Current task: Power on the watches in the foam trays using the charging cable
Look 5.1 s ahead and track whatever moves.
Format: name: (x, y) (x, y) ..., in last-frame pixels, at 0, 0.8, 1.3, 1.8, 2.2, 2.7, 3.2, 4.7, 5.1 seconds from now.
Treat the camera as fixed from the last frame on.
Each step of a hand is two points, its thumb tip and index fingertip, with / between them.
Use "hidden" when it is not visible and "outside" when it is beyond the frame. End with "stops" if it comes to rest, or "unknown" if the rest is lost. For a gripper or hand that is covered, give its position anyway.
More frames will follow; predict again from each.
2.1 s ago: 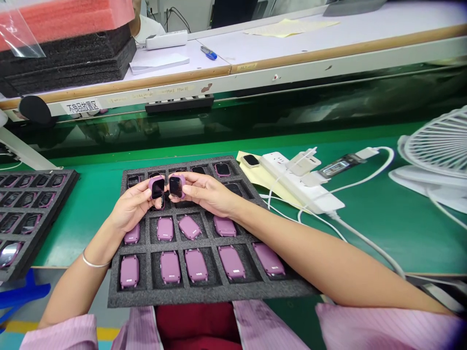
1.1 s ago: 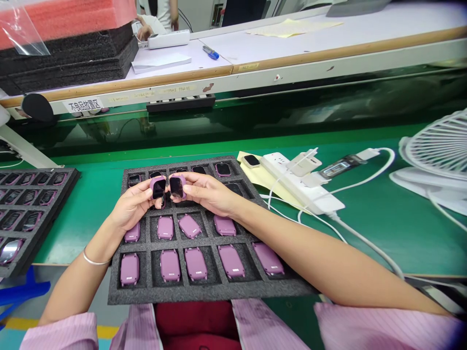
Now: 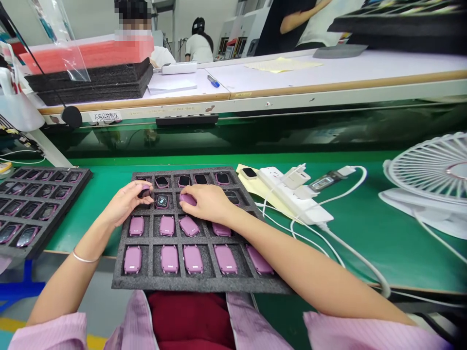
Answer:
purple smartwatch body: (145, 191) (143, 202) stops
purple smartwatch body: (136, 226) (136, 226) (138, 226) (138, 216) (174, 201) (179, 202) (179, 202) (178, 206) (178, 208)
purple smartwatch body: hidden (243, 222) (246, 222) (247, 209) (210, 199) (204, 206) (212, 197) (211, 204) (210, 204)
left hand: (145, 187)/(152, 186) (141, 229)/(129, 220) (140, 231)/(132, 223) (143, 227)/(139, 214) (180, 209)/(176, 201) (182, 211)/(179, 208) (180, 210)/(178, 210) stops
right hand: (183, 202)/(182, 196) (240, 217)/(245, 217) (243, 227)/(243, 218) (245, 220)/(235, 203) (217, 198)/(200, 194) (209, 208)/(194, 202) (219, 199)/(206, 198) (217, 205)/(203, 202) (215, 206)/(201, 200)

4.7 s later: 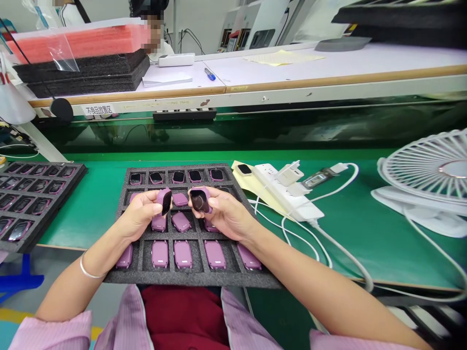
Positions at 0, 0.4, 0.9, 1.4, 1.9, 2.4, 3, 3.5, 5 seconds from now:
purple smartwatch body: (164, 201) (164, 202) (125, 222) (129, 221) hidden hidden hidden hidden hidden
purple smartwatch body: (200, 199) (199, 200) (244, 215) (238, 219) hidden hidden hidden hidden hidden
purple smartwatch body: (158, 223) (158, 223) (158, 223) (158, 223) (158, 223) (158, 220) (151, 187) (169, 195) (170, 202)
purple smartwatch body: (211, 227) (211, 227) (211, 227) (211, 227) (211, 227) (203, 223) (182, 209) (185, 200) (189, 201)
left hand: (168, 206)/(168, 208) (168, 208)/(166, 208) (125, 229)/(128, 219) (129, 226)/(130, 218) (159, 227)/(145, 221) (158, 225)/(154, 217) (159, 192)/(160, 188) (171, 202)/(175, 195) (173, 207)/(178, 207)
right hand: (205, 200)/(192, 198) (203, 201)/(191, 195) (239, 215)/(238, 205) (231, 220)/(239, 217) (206, 224)/(217, 219) (204, 226)/(201, 217) (199, 204)/(186, 189) (191, 203)/(179, 192) (192, 209)/(181, 190)

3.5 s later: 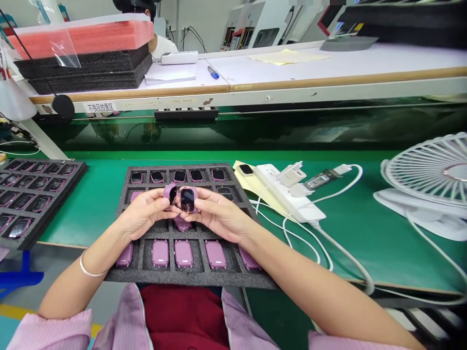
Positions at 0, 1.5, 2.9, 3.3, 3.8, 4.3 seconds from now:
purple smartwatch body: (171, 193) (172, 201) (164, 195) (163, 193) (160, 219) (158, 221)
purple smartwatch body: (188, 199) (191, 201) (191, 200) (197, 197) (208, 218) hidden
left hand: (173, 201)/(176, 194) (175, 206)/(179, 206) (166, 199)/(169, 199) (170, 203)/(166, 194) (167, 224)/(155, 205) (128, 257)/(113, 249)
right hand: (193, 202)/(181, 191) (194, 208)/(183, 190) (194, 207)/(185, 189) (198, 203)/(191, 186) (198, 219)/(208, 210) (178, 225)/(188, 214)

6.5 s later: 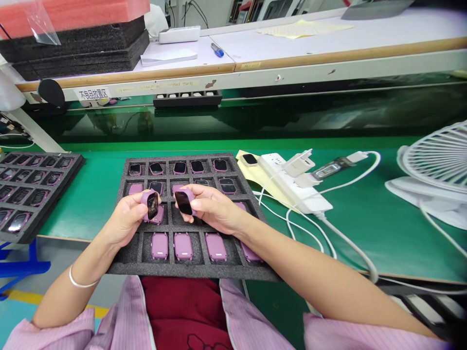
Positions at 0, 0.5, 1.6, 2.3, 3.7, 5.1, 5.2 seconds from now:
purple smartwatch body: (150, 204) (149, 204) (117, 233) (94, 226) (123, 248) hidden hidden
purple smartwatch body: (185, 201) (185, 201) (182, 204) (183, 202) (189, 198) (177, 215) (176, 215)
left hand: (150, 206)/(159, 204) (148, 205)/(158, 203) (119, 235)/(131, 224) (90, 219)/(107, 213) (129, 254)/(136, 240) (161, 248)/(149, 242) (162, 247)/(149, 242)
right hand: (187, 205)/(179, 199) (186, 205)/(181, 199) (183, 208)/(180, 199) (186, 204)/(183, 199) (190, 199)/(189, 195) (185, 222)/(184, 203) (185, 223)/(184, 202)

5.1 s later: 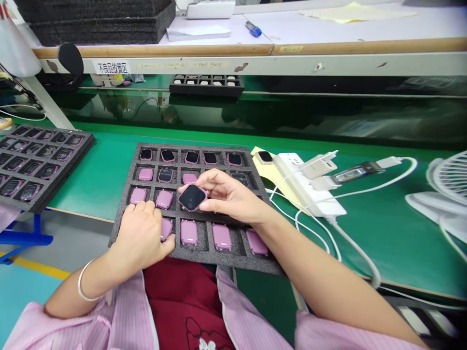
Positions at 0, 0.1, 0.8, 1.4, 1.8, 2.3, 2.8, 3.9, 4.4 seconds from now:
purple smartwatch body: (193, 197) (192, 197) (207, 183) (190, 199) (191, 190) stops
purple smartwatch body: (166, 228) (165, 228) (163, 230) (163, 230) (163, 230) (162, 228) (165, 224) (180, 219) (179, 203)
purple smartwatch body: (222, 236) (222, 236) (222, 236) (222, 236) (222, 236) (226, 236) (230, 237) (225, 227) (228, 211)
left hand: (167, 231)/(155, 224) (168, 230)/(155, 224) (147, 175)/(148, 172) (148, 164)/(147, 173) (151, 190)/(149, 176) (161, 234)/(151, 223) (168, 232)/(162, 220) (177, 215)/(183, 229) (182, 208)/(178, 204)
right hand: (199, 206)/(199, 187) (199, 206)/(199, 187) (215, 182)/(207, 169) (186, 201)/(189, 193) (228, 190)/(227, 198) (223, 239)/(240, 236) (228, 246)/(224, 233) (237, 230)/(210, 219) (241, 211)/(217, 205)

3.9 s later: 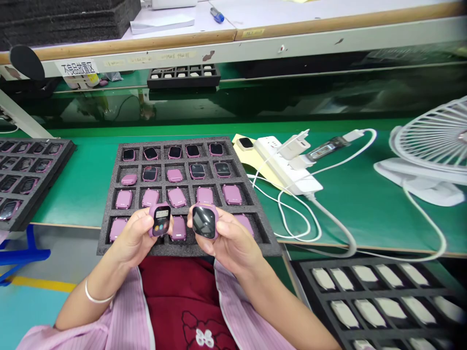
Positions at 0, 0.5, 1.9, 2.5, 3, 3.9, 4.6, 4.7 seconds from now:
purple smartwatch body: (161, 219) (160, 202) hidden hidden hidden hidden hidden hidden
purple smartwatch body: (205, 221) (207, 205) (224, 207) (227, 211) (226, 213) (218, 207) (211, 207) (212, 207)
purple smartwatch body: (178, 228) (178, 228) (178, 228) (186, 213) (192, 203) (162, 202) (158, 200) (159, 200)
left hand: (155, 216)/(167, 228) (162, 208)/(161, 204) (187, 226)/(166, 211) (184, 224)/(170, 212) (182, 213)/(174, 200) (159, 201)/(172, 210) stops
right hand: (214, 222)/(191, 214) (217, 203)/(197, 199) (231, 208)/(214, 194) (234, 213)/(216, 197) (230, 216)/(218, 198) (226, 212)/(213, 192) (218, 214)/(208, 192) (219, 214)/(209, 192)

